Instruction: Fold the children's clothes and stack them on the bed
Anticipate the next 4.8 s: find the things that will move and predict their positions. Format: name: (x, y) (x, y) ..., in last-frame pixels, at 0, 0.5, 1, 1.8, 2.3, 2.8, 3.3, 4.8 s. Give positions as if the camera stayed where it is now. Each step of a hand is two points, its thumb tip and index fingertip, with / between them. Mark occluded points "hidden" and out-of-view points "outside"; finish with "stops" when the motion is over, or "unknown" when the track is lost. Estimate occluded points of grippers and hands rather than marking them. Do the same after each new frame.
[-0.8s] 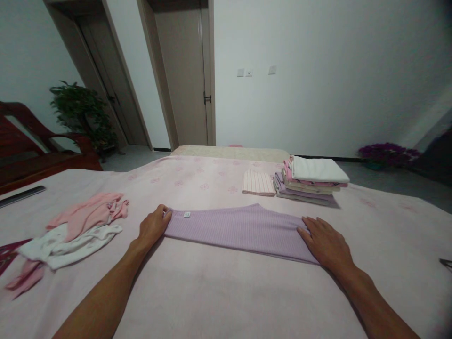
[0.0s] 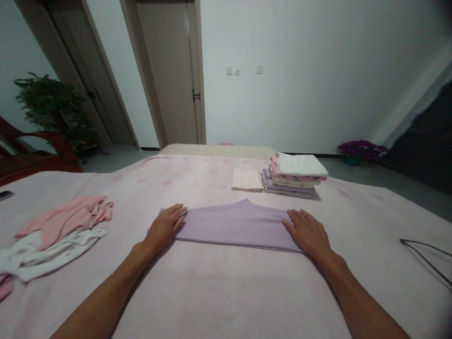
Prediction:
right hand: (285, 221)/(288, 212) (286, 221)/(289, 213) (286, 221)/(289, 213) (286, 221)/(289, 212) (286, 221)/(289, 213) (286, 221)/(289, 213) (286, 221)/(289, 213) (261, 236)/(257, 218)

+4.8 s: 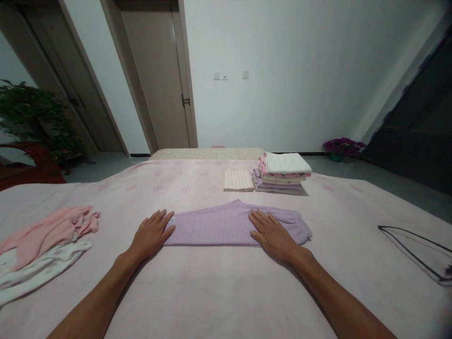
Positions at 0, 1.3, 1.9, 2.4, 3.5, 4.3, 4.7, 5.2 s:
lilac ribbed children's pants: (225, 224) (225, 225) (224, 225) (209, 230) stops
left hand: (173, 227)/(173, 214) (156, 220)/(150, 216) (146, 214)/(142, 216) (132, 218)/(126, 218) (181, 231)/(183, 216) stops
right hand: (252, 233)/(248, 217) (296, 212)/(299, 211) (292, 209)/(294, 208) (274, 217)/(276, 214) (276, 213)/(274, 210) (249, 210)/(252, 211) (251, 218)/(249, 209) (252, 220)/(251, 211)

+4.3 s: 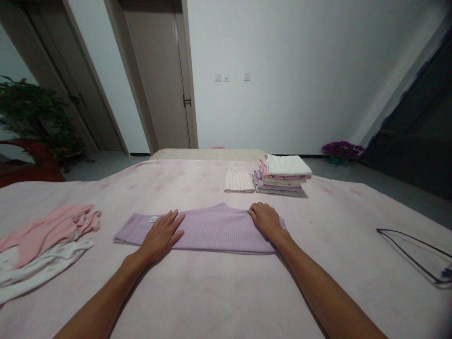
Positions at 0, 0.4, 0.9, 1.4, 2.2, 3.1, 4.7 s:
left hand: (182, 231)/(184, 216) (182, 231)/(184, 216) (180, 230)/(182, 216) (166, 225)/(171, 218) (156, 222)/(159, 213) (156, 221)/(157, 221) (133, 218)/(127, 216)
right hand: (250, 211)/(253, 212) (252, 219)/(250, 210) stops

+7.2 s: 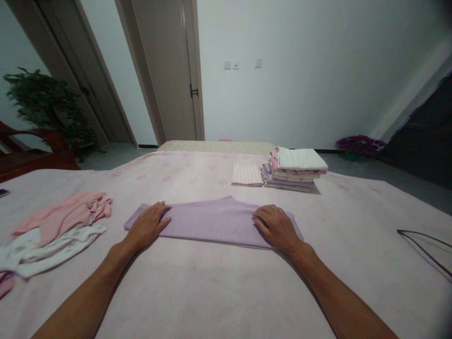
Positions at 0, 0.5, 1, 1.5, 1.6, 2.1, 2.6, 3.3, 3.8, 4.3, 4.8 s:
left hand: (169, 218)/(169, 209) (169, 217)/(169, 209) (168, 215)/(168, 209) (163, 211)/(165, 207) (162, 211)/(164, 206) (159, 207)/(159, 208) (178, 216)/(182, 211) (193, 226)/(198, 211) (192, 225)/(197, 211) (188, 222)/(193, 210) (176, 208)/(177, 205)
right hand: (256, 221)/(255, 219) (250, 241)/(248, 243) (252, 244)/(249, 244) (258, 239)/(248, 237) (259, 241)/(248, 240) (256, 244)/(247, 243) (260, 217)/(257, 216) (268, 213)/(269, 211) (271, 211)/(273, 212) (251, 227)/(247, 211) (251, 225)/(249, 209)

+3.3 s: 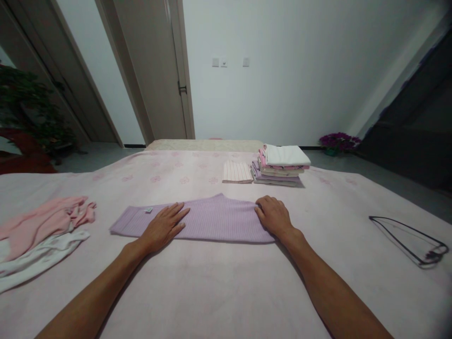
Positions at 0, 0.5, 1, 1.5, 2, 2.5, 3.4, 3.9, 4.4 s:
left hand: (184, 224)/(189, 210) (183, 224)/(188, 210) (179, 221)/(184, 208) (165, 207)/(167, 205) (171, 202)/(171, 204) (170, 203)/(172, 202) (162, 223)/(164, 206) (156, 219)/(159, 205) (154, 217)/(156, 204)
right hand: (257, 208)/(258, 206) (260, 206)/(262, 206) (241, 222)/(237, 206) (241, 220)/(239, 205) (243, 219)/(240, 206) (242, 220)/(240, 206) (243, 220)/(240, 205) (211, 258)/(201, 233) (175, 260)/(172, 232)

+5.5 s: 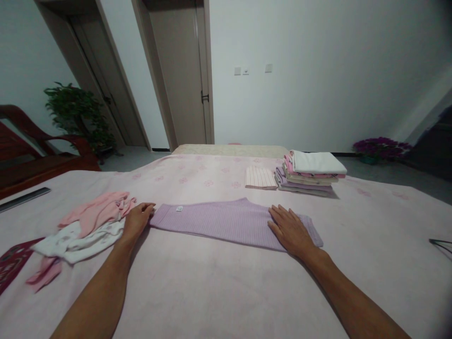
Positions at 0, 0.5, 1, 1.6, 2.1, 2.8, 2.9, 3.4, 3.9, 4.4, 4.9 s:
lilac ribbed children's pants: (232, 221) (232, 221) (232, 222) (232, 221) (232, 221) (232, 222) (232, 222) (232, 221) (242, 220) (257, 225) (259, 222)
left hand: (154, 206)/(155, 206) (163, 210)/(158, 216) (158, 206)/(157, 208) (164, 210)/(158, 214) (164, 206)/(159, 212) (164, 209)/(156, 215) (164, 209)/(156, 215) (161, 202)/(158, 203) (218, 199)/(215, 191) (248, 221)/(249, 210) (220, 232)/(232, 211)
right hand: (270, 223)/(269, 211) (270, 223)/(268, 212) (271, 223)/(268, 213) (271, 223)/(268, 213) (271, 223)/(268, 213) (272, 223)/(268, 213) (272, 223)/(268, 213) (273, 223)/(268, 213) (253, 216)/(245, 213) (254, 219)/(251, 213) (271, 204)/(267, 200)

